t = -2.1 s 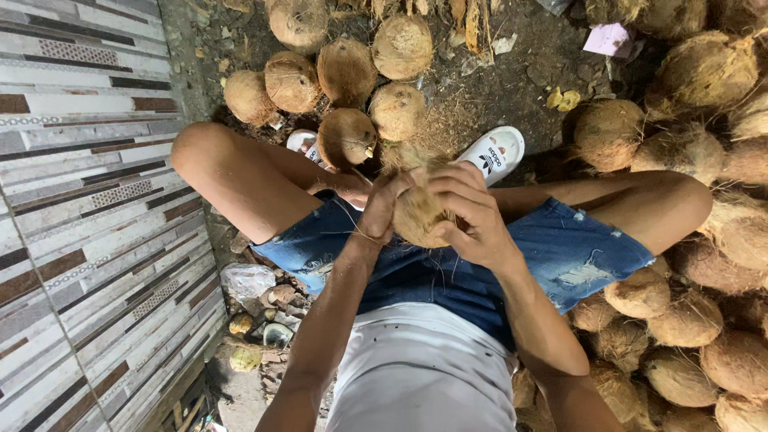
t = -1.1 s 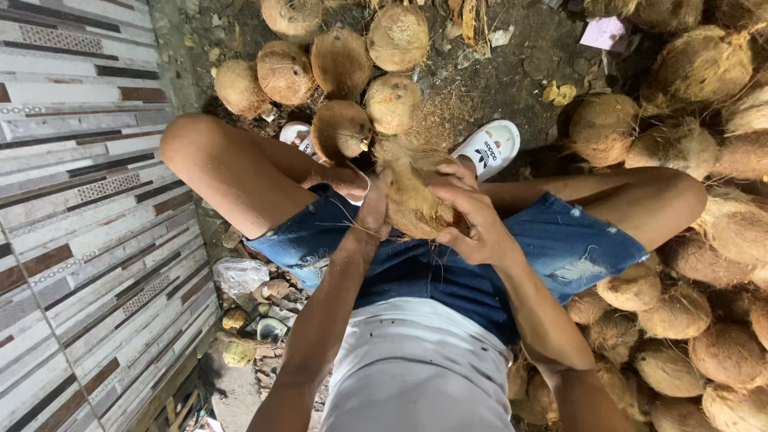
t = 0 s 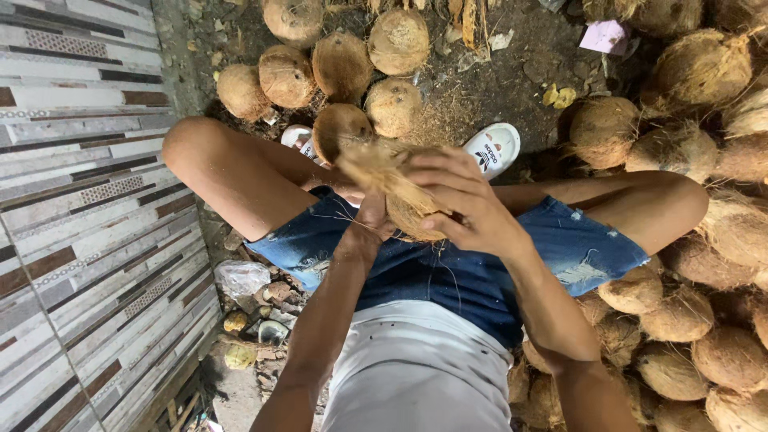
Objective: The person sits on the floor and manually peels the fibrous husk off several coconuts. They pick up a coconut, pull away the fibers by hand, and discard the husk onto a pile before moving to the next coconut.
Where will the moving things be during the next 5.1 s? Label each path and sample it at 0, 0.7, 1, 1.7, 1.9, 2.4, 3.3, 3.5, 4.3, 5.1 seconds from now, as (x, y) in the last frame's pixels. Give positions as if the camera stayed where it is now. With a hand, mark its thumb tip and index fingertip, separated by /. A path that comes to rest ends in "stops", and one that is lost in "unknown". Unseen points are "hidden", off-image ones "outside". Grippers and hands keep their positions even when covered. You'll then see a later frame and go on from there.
brown fibrous coconut: (418, 206) (428, 201) (441, 196) (434, 199) (439, 190) (447, 184) (441, 176) (433, 174) stops
long strip of husk fiber: (390, 178) (449, 191) (454, 190) (407, 163) (518, 124) (582, 118) (573, 89) (539, 82) (531, 74) (471, 114)
left hand: (383, 165)/(414, 166) (404, 159)/(431, 160) (403, 183)/(431, 183) (389, 174)/(414, 166) (422, 159)/(444, 163) (420, 154)/(447, 158) (402, 154)/(450, 158) (397, 143)/(439, 144) (393, 145)/(432, 149) (389, 150)/(423, 140)
right hand: (418, 233)/(414, 209) (483, 216)/(485, 224) (498, 183)/(496, 218) (433, 207)/(428, 180) (484, 180)/(470, 236) (580, 178)/(525, 226) (579, 149)/(536, 194) (540, 163)/(492, 162) (565, 137)/(539, 173) (523, 158)/(494, 208)

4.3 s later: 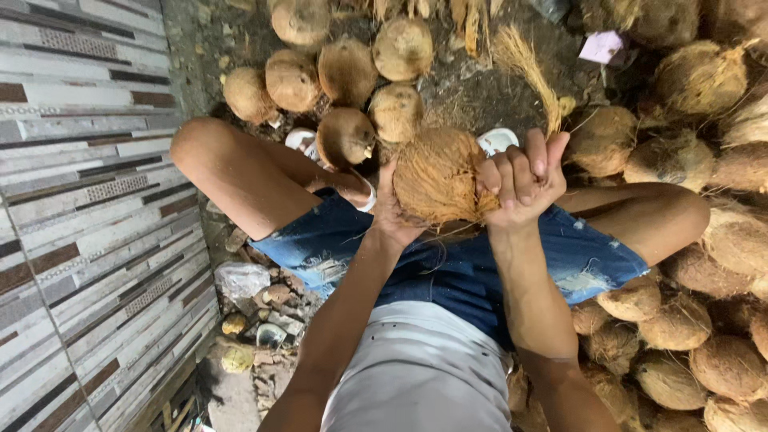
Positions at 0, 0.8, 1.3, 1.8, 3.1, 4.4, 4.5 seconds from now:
brown fibrous coconut: (438, 176) (433, 174) (451, 170) (444, 186) (385, 166) stops
long strip of husk fiber: (534, 82) (476, 119) (485, 163) (484, 142) (476, 105) outside outside
left hand: (399, 149)/(436, 153) (395, 153)/(427, 144) (411, 151)/(443, 149) (442, 182)/(419, 153) (361, 160)/(335, 143) (374, 152)/(360, 153) (375, 152)/(362, 151)
right hand: (566, 142)/(541, 177) (526, 162)/(496, 210) (518, 201)/(510, 218) (559, 163)/(529, 218) (459, 139)/(451, 163) outside outside

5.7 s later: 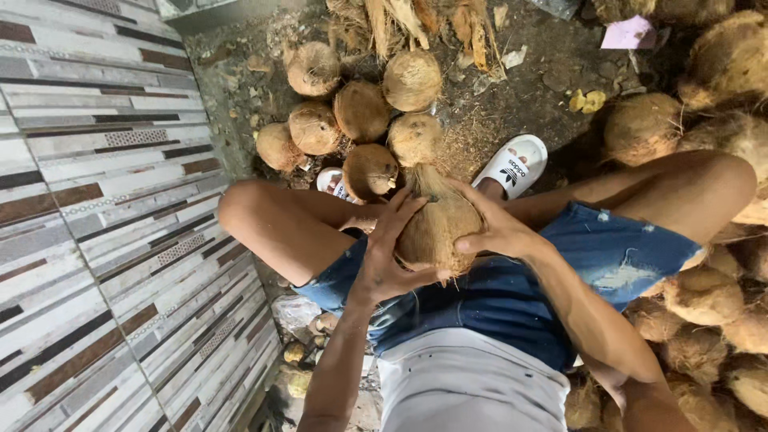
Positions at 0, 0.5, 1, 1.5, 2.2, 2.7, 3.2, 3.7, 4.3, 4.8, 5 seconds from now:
brown fibrous coconut: (437, 228) (448, 237) (431, 250) (439, 279) (439, 267) (427, 271) (417, 265) (420, 264) (430, 246) stops
clump of husk fiber: hidden hidden (471, 229) (442, 283) (443, 260) (441, 254) (455, 242) (465, 248) (477, 257) (474, 285) (456, 261)
left hand: (451, 283)/(422, 199) (377, 244)/(417, 211) (385, 235)/(412, 214) (408, 265)/(421, 244) (401, 248)/(413, 246) (397, 252)/(411, 262) (405, 238)/(415, 233) (405, 231)/(417, 213) (409, 239)/(419, 192) (457, 306)/(434, 210) (455, 289)/(428, 207)
right hand: (457, 258)/(448, 183) (461, 303)/(501, 187) (528, 255)/(479, 210) (453, 268)/(420, 282) (456, 229)/(440, 247) (444, 228)/(432, 251) (467, 222)/(474, 236) (461, 250)/(447, 243) (480, 250)/(470, 245) (451, 292)/(452, 280) (432, 288)/(435, 245)

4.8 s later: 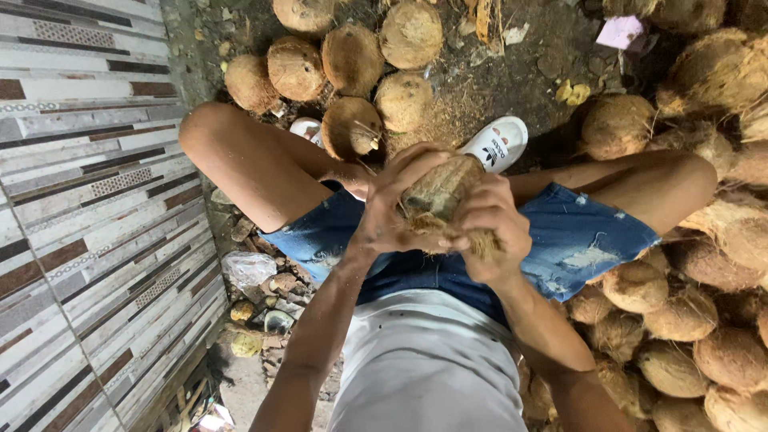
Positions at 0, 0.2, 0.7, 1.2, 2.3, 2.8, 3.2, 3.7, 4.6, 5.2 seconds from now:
brown fibrous coconut: (437, 198) (436, 199) (439, 208) (431, 198) (427, 208) (420, 199) (421, 206) (405, 195) (381, 174) (400, 182)
clump of husk fiber: (478, 240) (462, 215) (497, 221) (510, 187) (502, 219) (531, 180) (538, 151) (477, 188) (473, 192) (480, 208)
left hand: (452, 263)/(443, 160) (451, 247)/(433, 159) (453, 234)/(442, 164) (421, 197)/(420, 147) (396, 187)/(419, 149) (374, 161)/(399, 148) (405, 168)/(407, 142) (349, 180)/(391, 144) (318, 160)/(342, 138) (339, 160)/(368, 138)
right hand: (454, 245)/(453, 235) (434, 239)/(441, 196) (497, 222)/(476, 215) (517, 192)/(507, 165) (453, 238)/(489, 249) (556, 171)/(533, 181) (563, 125)/(546, 157) (446, 194)/(459, 187) (444, 224)/(457, 184) (490, 192)/(482, 211)

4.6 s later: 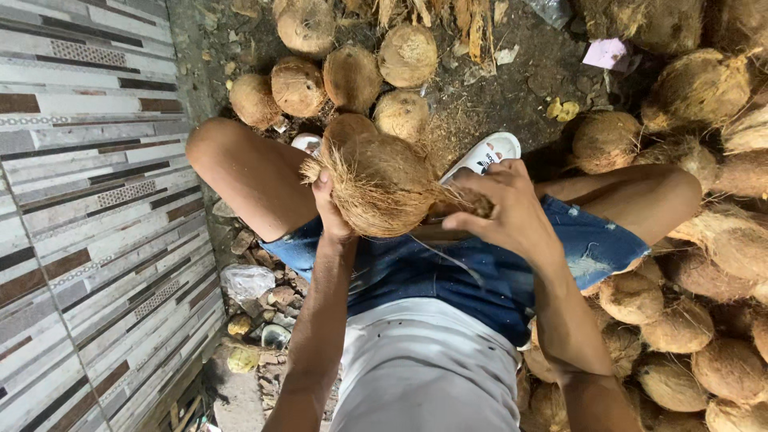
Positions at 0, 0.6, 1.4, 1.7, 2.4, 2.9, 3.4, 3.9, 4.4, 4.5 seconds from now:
brown fibrous coconut: (382, 186) (400, 193) (409, 186) (398, 186) (404, 196) (416, 193) (373, 175) (397, 179) (408, 186) (405, 188)
clump of husk fiber: (470, 202) (476, 216) (504, 203) (482, 193) (490, 227) (508, 225) (530, 209) (494, 148) (470, 53) (470, 22)
left hand: (322, 171)/(345, 152) (342, 171)/(370, 151) (344, 170)/(368, 150) (336, 169)/(355, 152) (343, 178)/(356, 165) (352, 168)/(369, 153) (314, 165)/(348, 143) (347, 156)/(374, 142) (366, 166)/(400, 163) (365, 169)/(397, 167)
right hand: (443, 232)/(455, 194) (485, 200)/(478, 219) (539, 163)/(516, 204) (441, 217)/(457, 185) (462, 214)/(492, 221) (497, 212)/(515, 229) (535, 177)/(538, 204) (518, 115)/(495, 132) (501, 32)/(480, 45) (501, 1)/(479, 15)

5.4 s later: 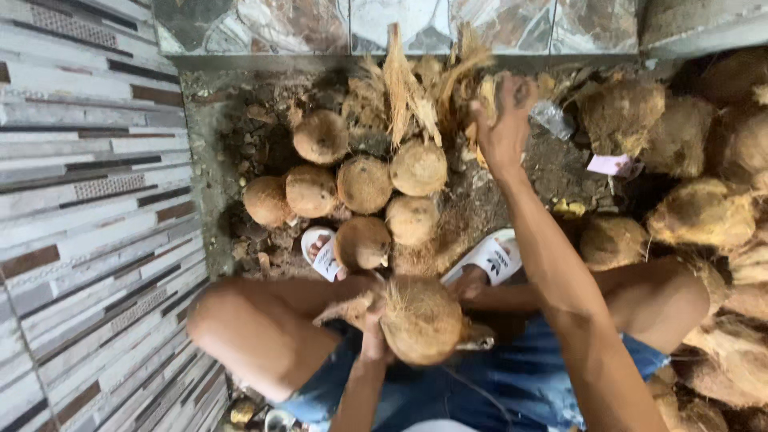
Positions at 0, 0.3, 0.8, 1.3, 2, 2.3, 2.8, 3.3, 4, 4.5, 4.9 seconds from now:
brown fibrous coconut: (420, 319) (427, 320) (470, 369) (463, 395) (447, 390) (447, 345) (441, 354) (435, 363) (434, 338) (434, 359) (431, 360)
small tuft of husk fiber: hidden hidden hidden hidden hidden (485, 410) outside (485, 417) (549, 385) (544, 386) (517, 363)
left hand: (385, 306)/(408, 294) (397, 301)/(411, 291) outside/(428, 331) (423, 369)/(450, 335) (423, 351)/(427, 313) (416, 332)/(435, 309) (415, 349)/(407, 313) (402, 350)/(442, 326) (383, 331)/(430, 307) (380, 344)/(448, 320) (385, 339)/(448, 332)
right hand: (475, 105)/(503, 73) (460, 275)/(439, 252) (501, 373)/(483, 307) outside/(505, 355) outside (498, 418)/(485, 410) outside/(454, 417) (520, 409)/(486, 400) (580, 372)/(548, 375) (519, 427)/(501, 426) outside/(485, 370)

